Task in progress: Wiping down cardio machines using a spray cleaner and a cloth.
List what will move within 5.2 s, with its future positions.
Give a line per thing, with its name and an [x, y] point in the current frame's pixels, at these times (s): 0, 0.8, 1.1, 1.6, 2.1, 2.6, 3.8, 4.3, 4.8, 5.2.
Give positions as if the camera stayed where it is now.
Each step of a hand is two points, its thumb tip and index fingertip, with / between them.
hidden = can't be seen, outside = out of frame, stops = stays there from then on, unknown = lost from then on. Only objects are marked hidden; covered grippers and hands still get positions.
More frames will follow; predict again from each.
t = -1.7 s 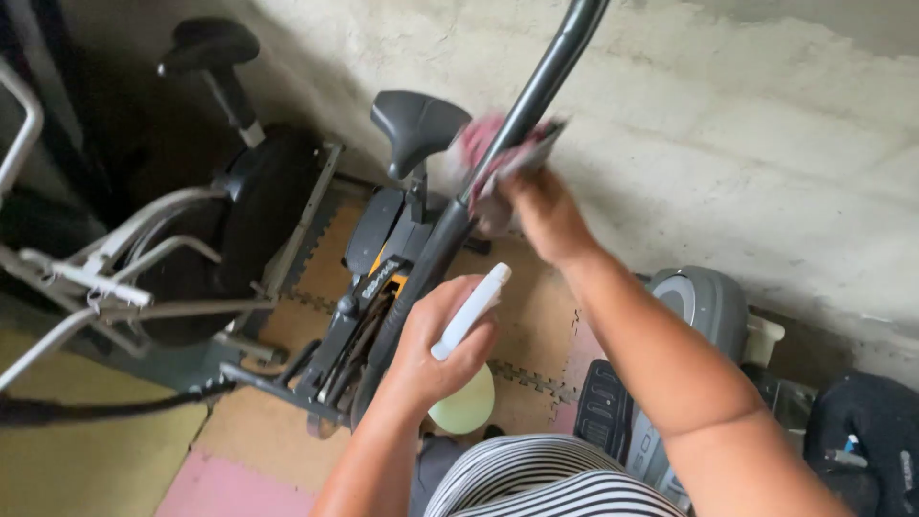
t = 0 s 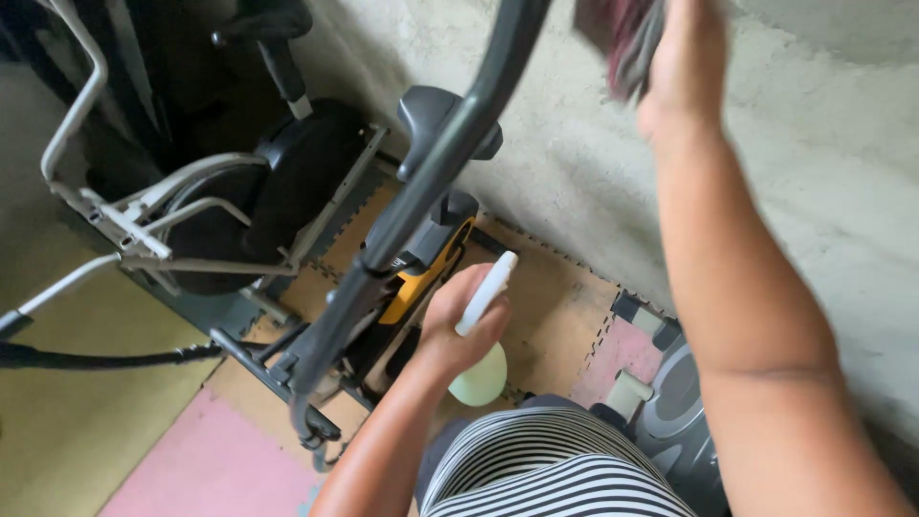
pale green spray bottle with white nozzle: [481, 337] [502, 263] [492, 218] [473, 198] [472, 198] [482, 190] [473, 161] [457, 155] stops
grey and maroon cleaning cloth: hidden [567, 212] [522, 155] [481, 146] [482, 153] [448, 152] [432, 117] [451, 116] [479, 125] [434, 110]
left hand: [499, 306]/[498, 277] [504, 243]/[495, 225] [490, 194]/[483, 188] [469, 176]/[463, 173] [465, 178]/[456, 172] [469, 175]/[457, 170] [468, 134]/[460, 137] [451, 127]/[441, 133] stops

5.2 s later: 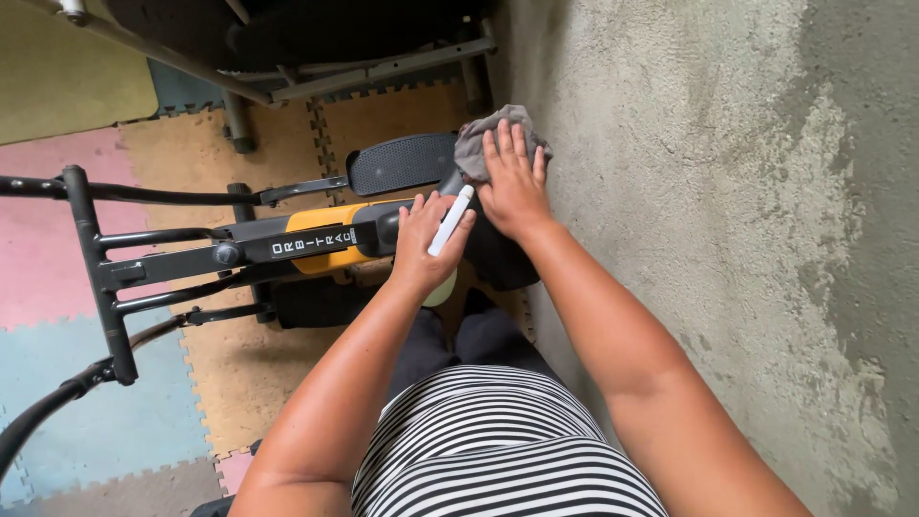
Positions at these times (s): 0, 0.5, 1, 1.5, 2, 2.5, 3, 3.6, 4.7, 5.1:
pale green spray bottle with white nozzle: [445, 253] [445, 254] [445, 257] [445, 258] [472, 273] [458, 269] [442, 274] [443, 281] [453, 280] [474, 261]
grey and maroon cleaning cloth: [497, 144] [502, 162] [516, 223] [520, 237] [518, 186] [528, 190] [488, 206] [495, 208] [536, 210] [509, 131]
left hand: [471, 216]/[463, 204] [471, 219]/[463, 208] [473, 223]/[465, 212] [472, 222]/[463, 213] [504, 240]/[495, 226] [481, 235]/[470, 215] [462, 235]/[451, 222] [466, 240]/[455, 229] [479, 241]/[464, 226] [500, 226]/[486, 210]
right hand: [485, 188]/[490, 135] [498, 205]/[496, 153] [511, 264]/[500, 212] [518, 281]/[511, 228] [519, 233]/[524, 186] [537, 221]/[530, 188] [488, 236]/[478, 216] [497, 233]/[490, 218] [533, 231]/[551, 196] [513, 165]/[519, 129]

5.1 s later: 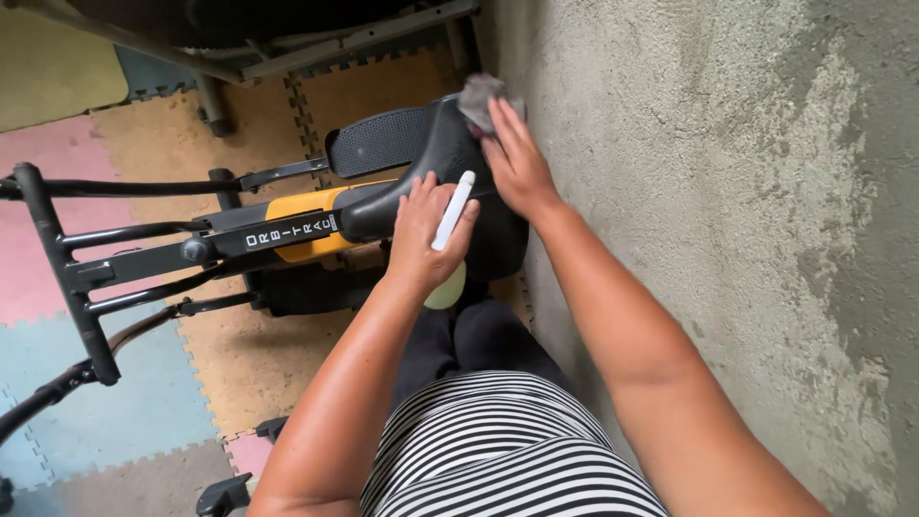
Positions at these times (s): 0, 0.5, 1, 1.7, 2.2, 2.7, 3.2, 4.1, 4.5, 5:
pale green spray bottle with white nozzle: [448, 248] [448, 247] [368, 265] [372, 274] [376, 274] [378, 276] [319, 299] [337, 322] [350, 324] [346, 332]
grey and maroon cleaning cloth: [485, 103] [444, 75] [408, 153] [432, 96] [444, 161] [425, 171] [370, 194] [379, 193] [371, 195] [380, 195]
left hand: [473, 210]/[459, 192] [480, 210]/[465, 187] [390, 226]/[378, 210] [391, 232]/[380, 216] [394, 235]/[383, 220] [399, 236]/[389, 220] [317, 253]/[307, 239] [337, 280]/[329, 269] [346, 281]/[342, 270] [340, 290]/[332, 278]
right hand: [490, 141]/[497, 101] [456, 86]/[460, 98] [404, 189]/[403, 176] [420, 140]/[424, 122] [451, 202]/[443, 167] [430, 221]/[419, 185] [361, 205]/[372, 204] [345, 234]/[354, 222] [380, 245]/[350, 222] [351, 221]/[358, 221]

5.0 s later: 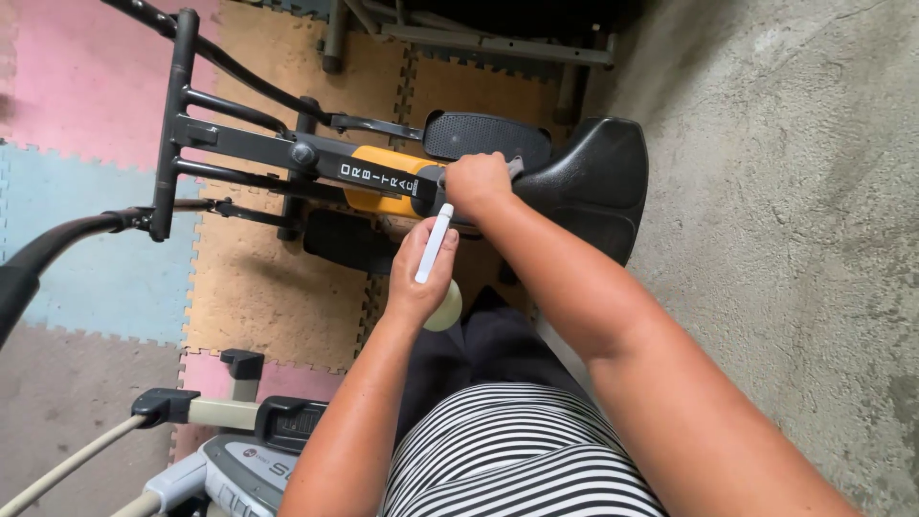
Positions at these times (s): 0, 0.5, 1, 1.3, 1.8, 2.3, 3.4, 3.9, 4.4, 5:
pale green spray bottle with white nozzle: [438, 274] [463, 276] [475, 298] [497, 299] [533, 289] [524, 253] [521, 239] [522, 254] [534, 241] [535, 238]
grey and maroon cleaning cloth: [495, 172] [548, 217] [519, 184] [561, 239] [587, 266] [603, 179] [600, 235] [567, 270] [610, 249] [579, 105]
left hand: [454, 233]/[445, 221] [484, 236]/[477, 223] [498, 260]/[491, 245] [527, 265]/[518, 249] [569, 261]/[562, 244] [565, 242]/[564, 222] [563, 243]/[568, 221] [568, 250]/[569, 225] [579, 231]/[580, 212] [570, 222]/[566, 197]
right hand: [459, 184]/[463, 187] [539, 263]/[521, 231] [500, 228]/[477, 196] [548, 278]/[533, 246] [563, 302]/[582, 261] [567, 205]/[601, 170] [554, 237]/[595, 221] [586, 281]/[578, 266] [584, 265]/[615, 241] [559, 125]/[568, 97]

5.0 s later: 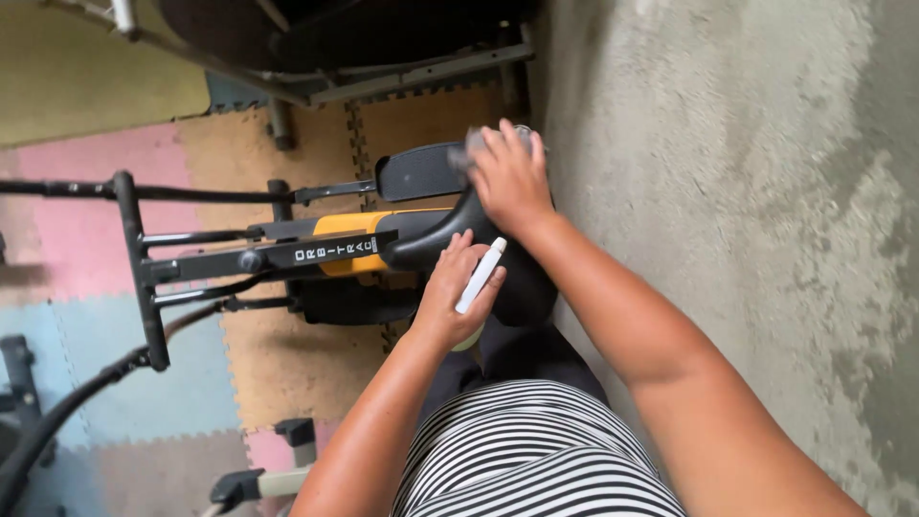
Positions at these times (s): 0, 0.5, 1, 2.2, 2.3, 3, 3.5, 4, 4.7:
pale green spray bottle with white nozzle: [472, 302] [407, 350] [361, 367] [373, 297] [374, 300] [377, 305] [364, 329] [406, 336] [427, 334]
grey and maroon cleaning cloth: [488, 151] [463, 166] [323, 283] [422, 242] [419, 225] [421, 231] [395, 283] [448, 266] [472, 272]
left hand: [500, 277]/[492, 253] [416, 317]/[399, 298] [353, 334]/[345, 327] [386, 280]/[381, 271] [387, 280]/[383, 273] [390, 286]/[387, 280] [372, 308]/[370, 301] [411, 314]/[407, 307] [433, 312]/[429, 306]
right hand: [476, 175]/[476, 146] [432, 191]/[444, 183] [330, 273]/[318, 268] [412, 264]/[413, 244] [406, 243]/[408, 225] [426, 250]/[415, 231] [392, 300]/[382, 285] [464, 287]/[445, 277] [485, 281]/[470, 271]

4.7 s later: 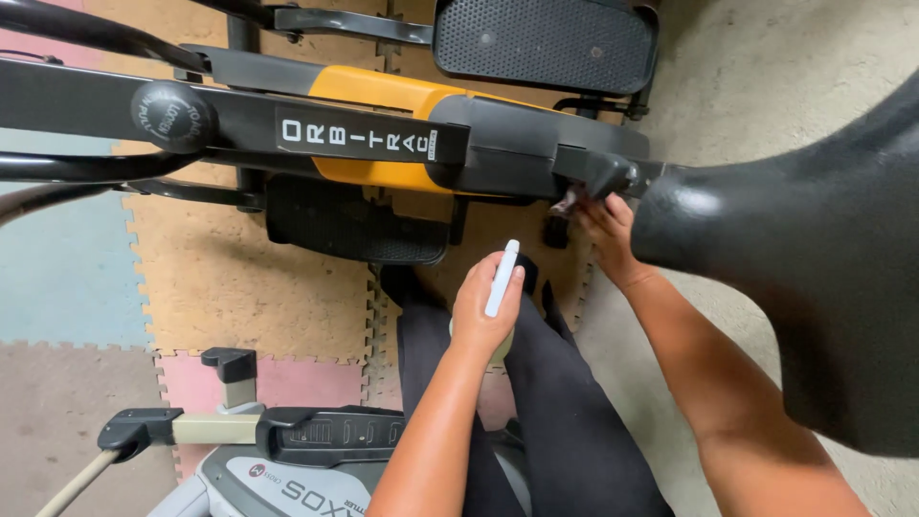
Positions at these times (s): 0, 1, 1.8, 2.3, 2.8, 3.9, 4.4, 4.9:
pale green spray bottle with white nozzle: [497, 307] [451, 284] [348, 255] [375, 229] [321, 249] [293, 243] [274, 233] [229, 239]
grey and maroon cleaning cloth: [572, 201] [498, 154] [372, 89] [482, 127] [315, 89] [326, 109] [369, 110] [113, 80]
left hand: [518, 269]/[507, 253] [470, 243]/[454, 227] [354, 229]/[328, 188] [392, 196]/[378, 171] [327, 214]/[308, 180] [281, 209]/[254, 178] [257, 201]/[228, 172] [205, 206]/[172, 181]
right hand: [588, 222]/[570, 199] [506, 200]/[496, 159] [370, 133]/[366, 102] [482, 143]/[483, 126] [331, 129]/[321, 103] [338, 141]/[318, 118] [369, 133]/[358, 118] [158, 103]/[147, 110]

